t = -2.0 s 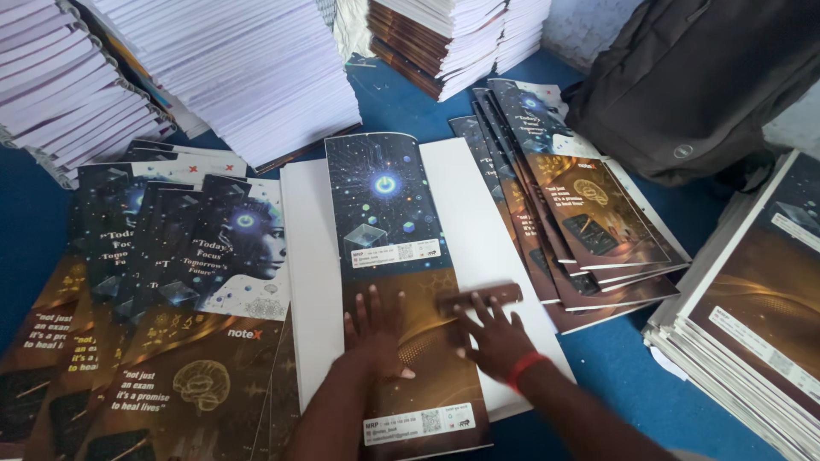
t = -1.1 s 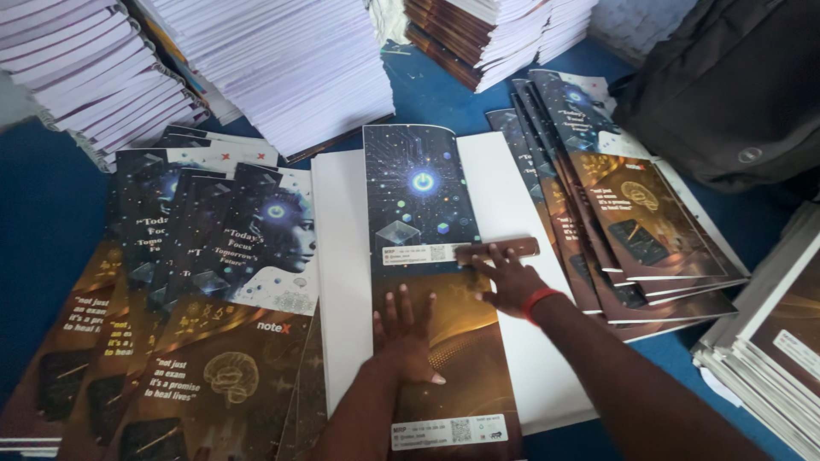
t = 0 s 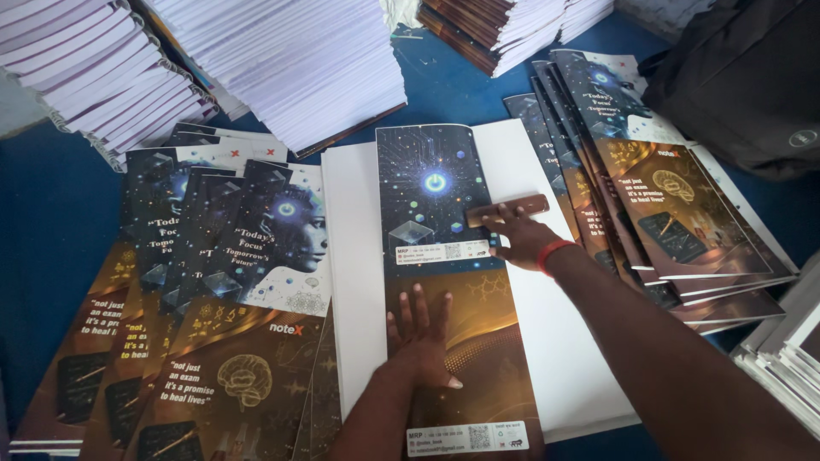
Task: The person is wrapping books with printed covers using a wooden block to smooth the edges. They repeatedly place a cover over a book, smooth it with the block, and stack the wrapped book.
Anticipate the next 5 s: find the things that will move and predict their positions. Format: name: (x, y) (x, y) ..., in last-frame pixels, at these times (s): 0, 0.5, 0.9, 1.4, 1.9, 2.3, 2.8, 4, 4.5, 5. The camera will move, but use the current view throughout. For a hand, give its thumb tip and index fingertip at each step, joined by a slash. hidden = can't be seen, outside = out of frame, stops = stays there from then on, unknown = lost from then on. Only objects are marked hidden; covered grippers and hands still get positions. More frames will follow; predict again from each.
brown wooden block: (507, 211) (505, 184) (504, 170) (500, 150) (493, 134) (503, 146) (553, 250) outside stops
printed notebook cover sheet: (448, 277) (449, 278) (449, 274) (450, 271) (446, 269) (445, 267) (450, 270) (448, 273) (484, 248) (683, 59)
left hand: (459, 390)/(445, 293) (462, 391)/(445, 292) (463, 391)/(445, 292) (462, 390)/(444, 292) (462, 388)/(443, 291) (461, 385)/(443, 290) (462, 379)/(449, 286) (457, 400)/(447, 355) (464, 391)/(444, 351) (457, 410)/(440, 363)
right hand: (490, 253)/(484, 218) (490, 228)/(484, 195) (486, 213)/(481, 182) (483, 190)/(481, 163) (497, 172)/(484, 145) (509, 177)/(495, 149) (543, 268)/(530, 229) (500, 366)/(519, 351) (557, 322)/(567, 287) (753, 215)/(761, 155)

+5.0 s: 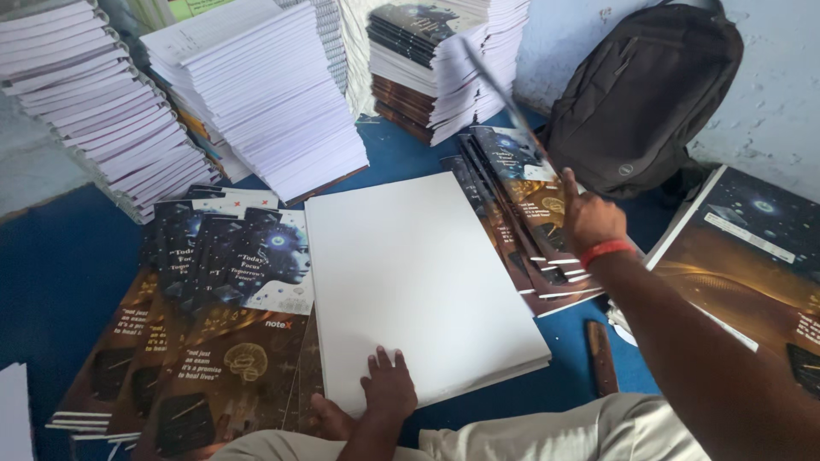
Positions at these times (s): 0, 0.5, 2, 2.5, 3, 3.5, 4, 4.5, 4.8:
printed notebook cover sheet: (523, 128) (509, 208) (512, 204) (521, 196) (525, 189) stops
printed notebook cover sheet: (413, 284) (413, 284) (413, 284) (413, 284) (413, 284) (413, 284) (420, 273) (406, 271) (423, 271)
left hand: (410, 383)/(395, 350) (413, 383)/(398, 349) (316, 390)/(361, 365) (306, 390)/(360, 364) (406, 373)/(381, 349) (413, 392)/(401, 345) (433, 391)/(419, 338) (434, 336)/(428, 323) (396, 292)/(410, 301)
right hand: (568, 209)/(566, 176) (539, 277)/(546, 269) (549, 303)/(533, 290) (543, 273)/(540, 254) (525, 296)/(533, 285) (510, 318)/(522, 298) (519, 276)/(526, 267) (433, 300)/(444, 288) (404, 322)/(408, 305)

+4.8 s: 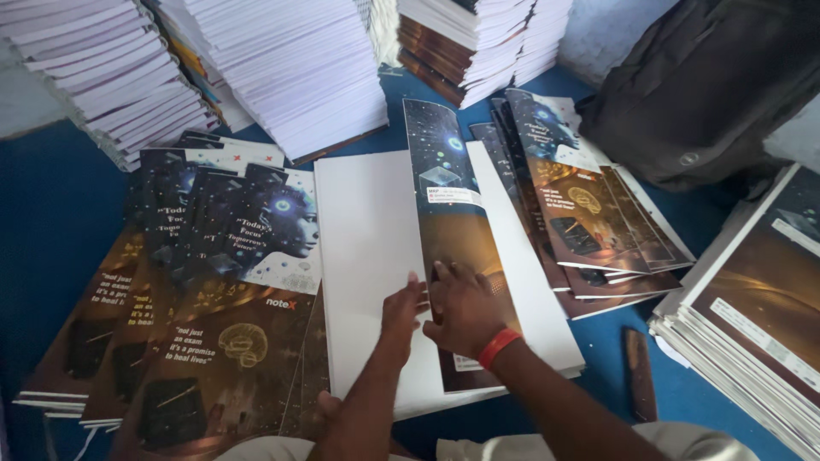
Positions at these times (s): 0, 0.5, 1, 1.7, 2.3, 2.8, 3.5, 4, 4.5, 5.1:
printed notebook cover sheet: (454, 262) (440, 252) (439, 256) (436, 259) (432, 257) (432, 259) (429, 257) (427, 256) stops
left hand: (415, 281)/(428, 291) (413, 284)/(407, 308) (414, 302)/(400, 317) (383, 283)/(366, 273) (385, 283)/(369, 273) (384, 284)/(368, 274) (416, 284)/(409, 258) (409, 290)/(409, 261) (430, 293)/(402, 260) (403, 289)/(401, 257)
right hand: (431, 324)/(437, 304) (435, 294)/(425, 268) (433, 264)/(444, 213) (420, 268)/(432, 220) (414, 271)/(427, 226) (414, 272)/(426, 228) (416, 273)/(426, 228) (415, 273)/(425, 229) (439, 301)/(441, 258) (491, 342)/(480, 294)

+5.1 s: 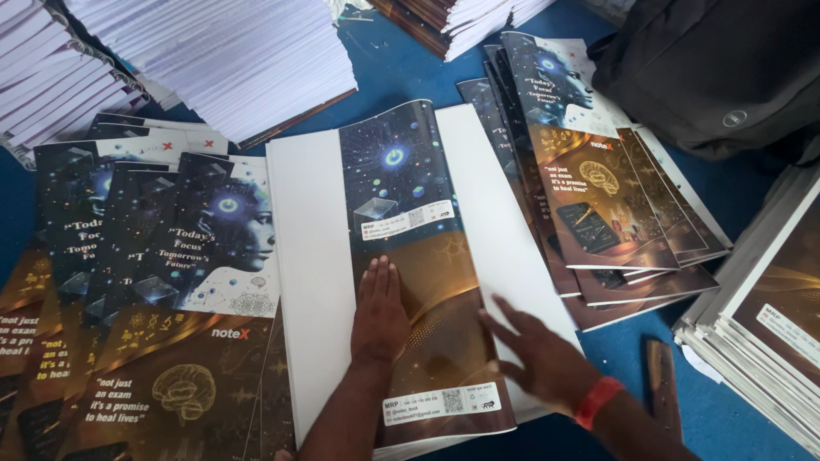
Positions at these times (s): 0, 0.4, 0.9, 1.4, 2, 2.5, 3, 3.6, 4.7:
brown wooden block: (662, 387) (660, 384) (659, 383) (586, 317) (454, 225) (441, 240) (451, 252) (461, 273) (476, 308)
right hand: (495, 367)/(482, 308) (622, 373)/(642, 337) (647, 368)/(652, 362) (583, 333)/(597, 319) (444, 252)/(423, 233) (446, 256)/(428, 237) (460, 272)/(434, 250) (463, 292)/(440, 270) (468, 327)/(455, 303)

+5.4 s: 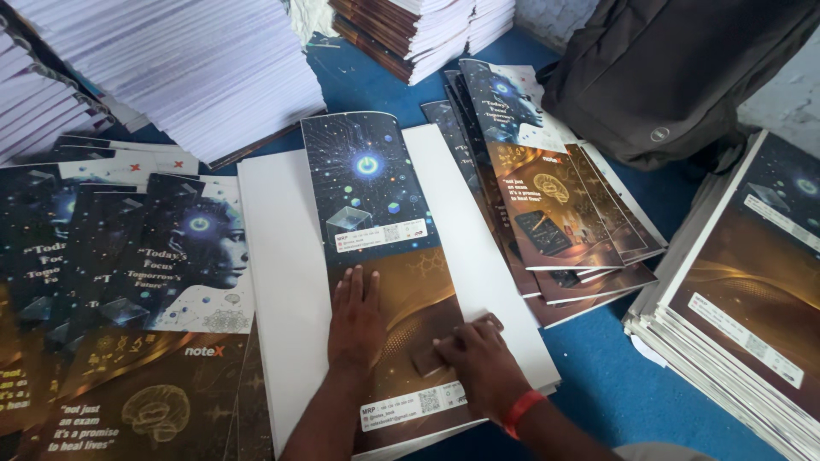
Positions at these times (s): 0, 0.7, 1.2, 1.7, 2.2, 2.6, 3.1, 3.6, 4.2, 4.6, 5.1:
brown wooden block: (457, 344) (466, 374) (472, 404) (467, 421) (461, 354) (461, 322) (449, 273) (442, 251) (435, 238) (431, 229) (427, 215)
printed notebook cover sheet: (383, 265) (385, 265) (385, 266) (384, 267) (385, 277) (380, 281) stops
left hand: (379, 305)/(373, 271) (374, 306)/(373, 272) (374, 306)/(373, 273) (374, 309)/(373, 276) (379, 318)/(374, 289) (374, 324)/(371, 293) (374, 334)/(369, 295) (373, 335)/(369, 294) (382, 352)/(367, 296) stops
right hand: (463, 384)/(435, 341) (467, 393)/(445, 371) (470, 418)/(454, 400) (471, 434)/(461, 411) (462, 404)/(451, 355) (454, 371)/(447, 323) (444, 310)/(433, 271) (434, 288)/(427, 249) (425, 274)/(419, 236) (422, 266)/(417, 227) (417, 248)/(413, 214)

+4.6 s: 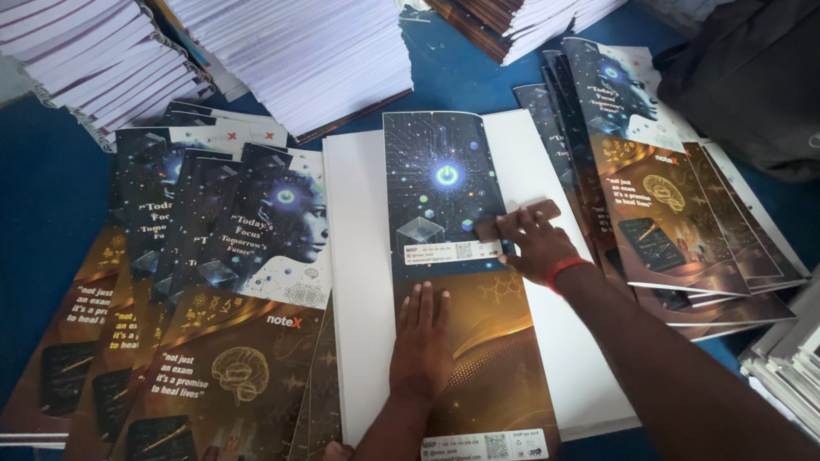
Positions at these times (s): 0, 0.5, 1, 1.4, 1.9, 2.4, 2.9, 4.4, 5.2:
brown wooden block: (518, 220) (513, 205) (513, 191) (509, 184) (506, 173) (502, 162) (504, 147) (514, 169) (530, 221)
right hand: (503, 260)/(501, 217) (499, 240)/(498, 201) (496, 221)/(493, 186) (494, 209)/(488, 178) (489, 196)/(484, 167) (485, 186)/(482, 154) (484, 170)/(482, 142) (492, 188)/(494, 170) (510, 248)/(508, 218)

